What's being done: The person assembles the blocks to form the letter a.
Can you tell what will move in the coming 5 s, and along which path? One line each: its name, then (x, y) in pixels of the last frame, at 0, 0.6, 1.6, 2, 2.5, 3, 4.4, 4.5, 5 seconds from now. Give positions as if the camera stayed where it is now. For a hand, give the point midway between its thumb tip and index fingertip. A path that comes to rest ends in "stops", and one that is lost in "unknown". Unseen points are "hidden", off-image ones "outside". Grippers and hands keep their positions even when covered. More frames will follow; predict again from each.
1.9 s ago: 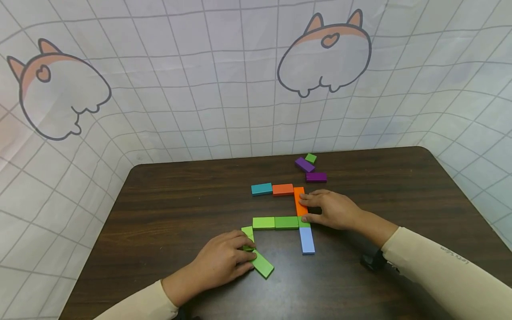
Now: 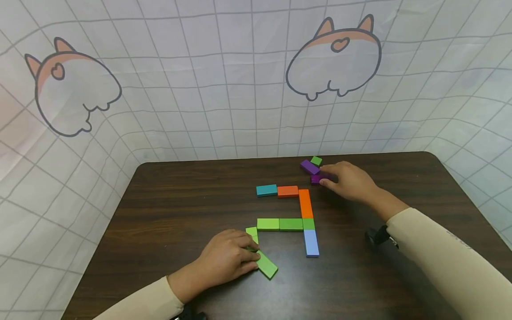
dark magenta-purple rectangular block: (320, 180) (320, 179) (313, 206) (299, 241) (293, 262) (293, 267) stops
right hand: (317, 177) (318, 179) (312, 208) (299, 239) (291, 259) (291, 264) (290, 259) (291, 247) (311, 185)

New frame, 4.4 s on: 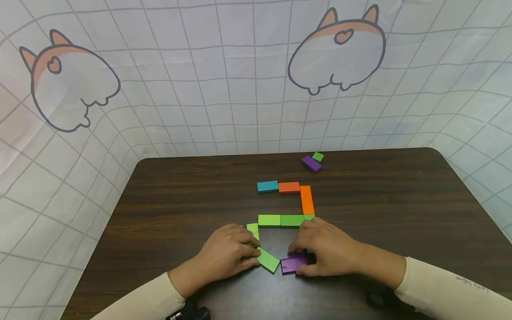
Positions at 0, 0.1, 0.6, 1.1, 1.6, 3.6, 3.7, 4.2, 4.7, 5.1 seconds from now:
small green square block: (318, 156) (318, 156) (318, 156) (318, 156) (322, 158) (333, 196) (332, 201) (325, 225) (320, 249) (318, 259)
right hand: (292, 255) (292, 244) (313, 181) (318, 163) (322, 164) (331, 200) (330, 204) (325, 229) (319, 252) (318, 261)

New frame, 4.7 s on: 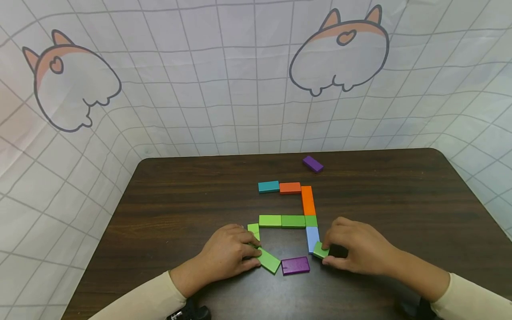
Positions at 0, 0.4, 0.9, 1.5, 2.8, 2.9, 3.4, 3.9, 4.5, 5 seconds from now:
small green square block: (321, 251) (319, 260) stops
violet rectangular block: (313, 164) (313, 164) (313, 164) (313, 164) (313, 164) (313, 164) (313, 164) (313, 164) (322, 169) (328, 183)
right hand: (320, 253) (319, 263) (319, 265) (317, 266) (322, 174) (321, 171) (316, 165) (314, 167) (323, 174) (329, 187)

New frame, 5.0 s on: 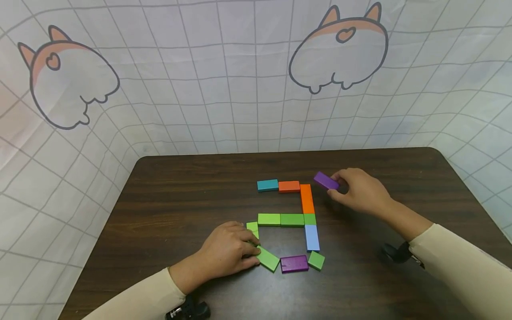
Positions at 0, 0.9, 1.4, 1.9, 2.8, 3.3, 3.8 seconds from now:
violet rectangular block: (326, 182) (334, 215) (337, 233) (340, 250) (340, 272) stops
right hand: (328, 186) (336, 218) (340, 236) (342, 250) (342, 274) (338, 272) (338, 272)

